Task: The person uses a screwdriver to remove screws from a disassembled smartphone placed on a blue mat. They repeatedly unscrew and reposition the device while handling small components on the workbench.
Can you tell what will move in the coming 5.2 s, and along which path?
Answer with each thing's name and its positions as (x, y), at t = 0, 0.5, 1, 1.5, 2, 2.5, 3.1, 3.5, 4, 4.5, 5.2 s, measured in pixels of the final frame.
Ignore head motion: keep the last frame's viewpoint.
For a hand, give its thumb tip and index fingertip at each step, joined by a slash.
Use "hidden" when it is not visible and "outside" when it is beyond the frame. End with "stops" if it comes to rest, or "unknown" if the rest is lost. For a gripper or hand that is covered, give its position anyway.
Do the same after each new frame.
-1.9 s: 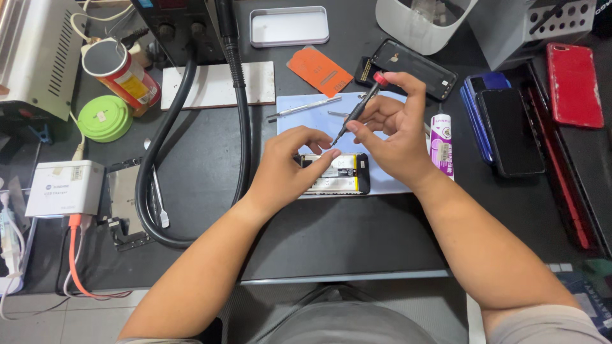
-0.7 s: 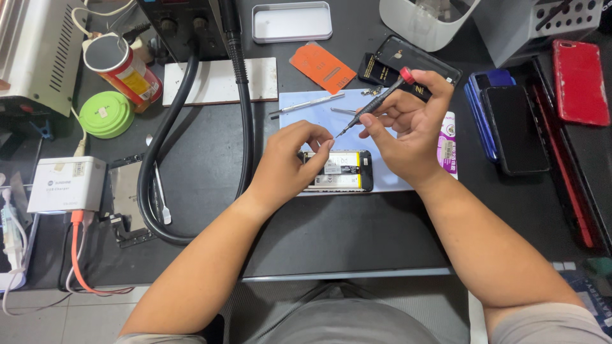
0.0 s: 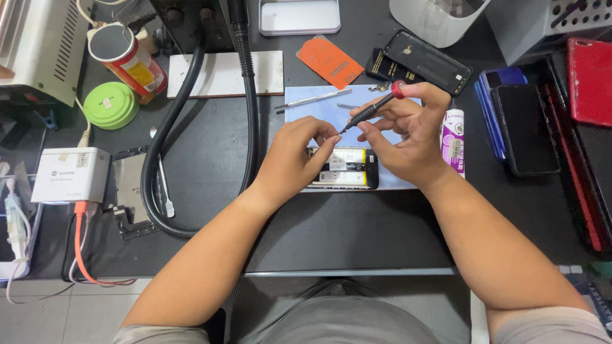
precision screwdriver with red cap: (372, 108) (395, 100) (385, 105) (382, 102) (377, 106) (370, 106) (373, 103) (371, 106) (370, 107) (371, 108) (374, 104)
opened smartphone with exposed battery: (332, 167) (331, 166) (322, 158) stops
left hand: (337, 141)/(332, 139) (351, 195)/(356, 154) (346, 178)/(364, 149) (349, 179)/(361, 149) (349, 180)/(361, 148) (354, 186)/(360, 147) (354, 184)/(360, 148) (353, 184)/(360, 147) (351, 183)/(360, 150) (350, 183)/(360, 152) (355, 183)/(358, 165)
right hand: (361, 126)/(401, 92) (384, 111)/(423, 76) (374, 117)/(401, 81) (372, 114)/(397, 79) (370, 115)/(390, 85) (373, 111)/(381, 83) (373, 109)/(387, 78) (370, 112)/(382, 85) (367, 115)/(381, 86) (361, 119)/(377, 86) (371, 113)/(388, 83)

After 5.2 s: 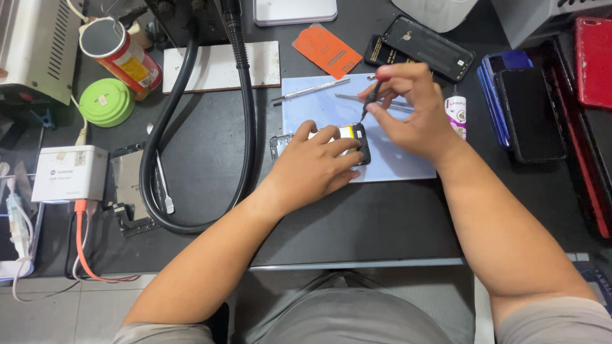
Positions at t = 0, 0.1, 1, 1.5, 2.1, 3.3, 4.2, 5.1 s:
precision screwdriver with red cap: (373, 95) (380, 88) (376, 97) (382, 94) (377, 103) (394, 104) (375, 116) (367, 114)
left hand: (355, 176)/(358, 157) (354, 176)/(356, 160) (344, 142)/(339, 138) (337, 139)/(335, 135) (338, 143)/(329, 140) (354, 194)/(356, 158) (349, 200)/(360, 164) (352, 192)/(359, 163)
right hand: (370, 104)/(386, 72) (375, 99)/(397, 68) (365, 111)/(402, 72) (373, 105)/(414, 68) (364, 115)/(406, 78) (382, 110)/(422, 75) (363, 130)/(387, 93) (366, 126)/(374, 98)

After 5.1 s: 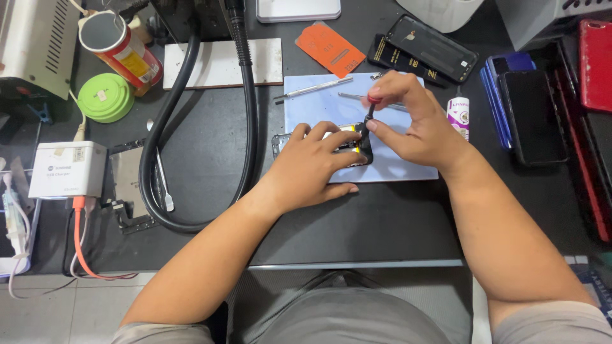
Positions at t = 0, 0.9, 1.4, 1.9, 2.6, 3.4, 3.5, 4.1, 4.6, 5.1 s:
precision screwdriver with red cap: (370, 114) (371, 121) (370, 128) (375, 116) (380, 118) (387, 115) (387, 114) (391, 113) (395, 112) (402, 108)
left hand: (353, 192)/(361, 163) (352, 188)/(361, 162) (352, 186)/(360, 162) (354, 178)/(356, 160) (349, 149)/(342, 145) (343, 140)/(345, 136) (344, 145)/(342, 138) (344, 140)/(337, 141) (340, 134)/(336, 134) (343, 138)/(338, 138)
right hand: (369, 125)/(378, 98) (374, 131)/(382, 102) (366, 140)/(377, 111) (369, 131)/(388, 97) (367, 130)/(404, 97) (371, 122)/(415, 90) (372, 121)/(417, 89) (377, 120)/(421, 88) (378, 119)/(424, 86) (387, 112)/(433, 84)

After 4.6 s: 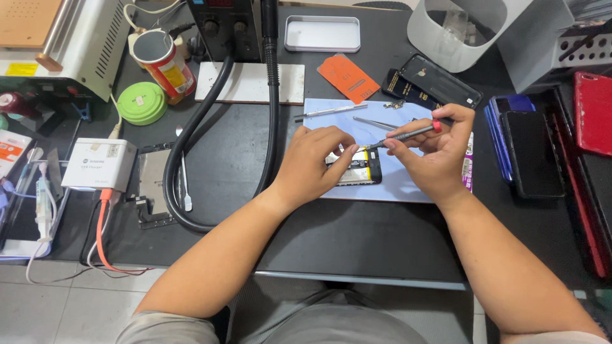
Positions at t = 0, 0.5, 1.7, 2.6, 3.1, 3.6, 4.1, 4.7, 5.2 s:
precision screwdriver with red cap: (405, 136) (412, 133) (413, 133) (403, 132) (401, 136) (396, 135) (391, 138) stops
left hand: (355, 151)/(351, 150) (358, 154)/(353, 154) (358, 154)/(355, 152) (360, 155)/(357, 148) (359, 183)/(366, 154) (359, 181)/(368, 158) (358, 182)/(367, 157) (356, 183)/(367, 159) (354, 183)/(356, 141)
right hand: (390, 141)/(432, 115) (397, 135)/(440, 113) (400, 137)/(440, 116) (390, 138)/(435, 121) (394, 140)/(418, 113) (389, 140)/(410, 112) (383, 148)/(398, 118) stops

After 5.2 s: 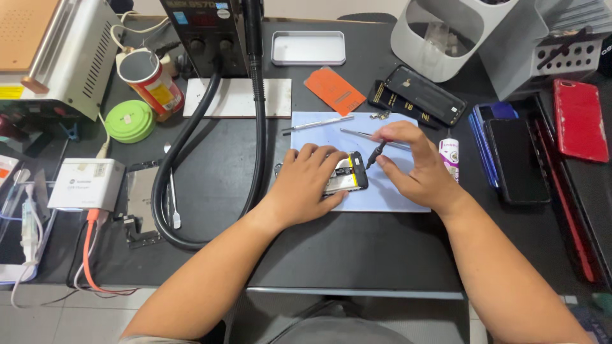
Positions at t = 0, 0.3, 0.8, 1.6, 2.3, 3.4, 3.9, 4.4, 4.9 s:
precision screwdriver with red cap: (377, 153) (374, 153) (374, 155) (385, 145) (380, 149) (365, 166) (389, 149) stops
left hand: (342, 196)/(343, 155) (342, 197)/(342, 154) (345, 198)/(341, 153) (347, 185)/(343, 159) (350, 180)/(346, 168) (345, 174)/(337, 171) (344, 166)/(340, 165) stops
right hand: (377, 161)/(384, 134) (374, 166)/(381, 136) (372, 168)/(379, 136) (380, 152)/(412, 127) (370, 160)/(402, 132) (360, 174)/(380, 159) (381, 160)/(415, 137) (379, 159)/(409, 134) (378, 159)/(408, 137)

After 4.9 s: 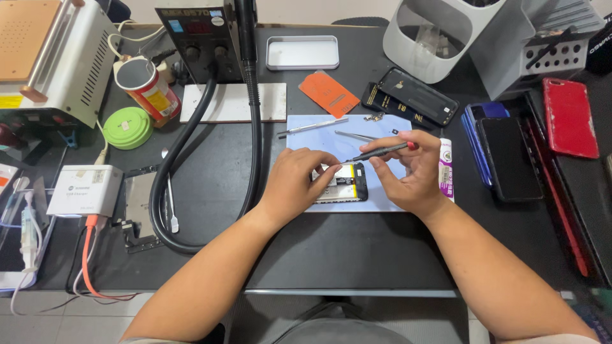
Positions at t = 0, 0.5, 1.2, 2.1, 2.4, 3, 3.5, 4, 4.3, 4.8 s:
precision screwdriver with red cap: (381, 151) (375, 154) (381, 143) (371, 155) stops
left hand: (338, 170)/(334, 169) (337, 171)/(334, 169) (350, 207)/(341, 162) (320, 209)/(319, 149) (312, 208)/(316, 156) (312, 209)/(315, 159) (318, 209)/(318, 165) stops
right hand: (372, 160)/(399, 137) (365, 163)/(387, 138) (370, 153)/(401, 127) (370, 162)/(379, 143) (371, 157)/(380, 133) (370, 160)/(382, 138) (367, 161)/(378, 137) (367, 161)/(382, 138) (366, 164)/(378, 141) (364, 164)/(372, 140)

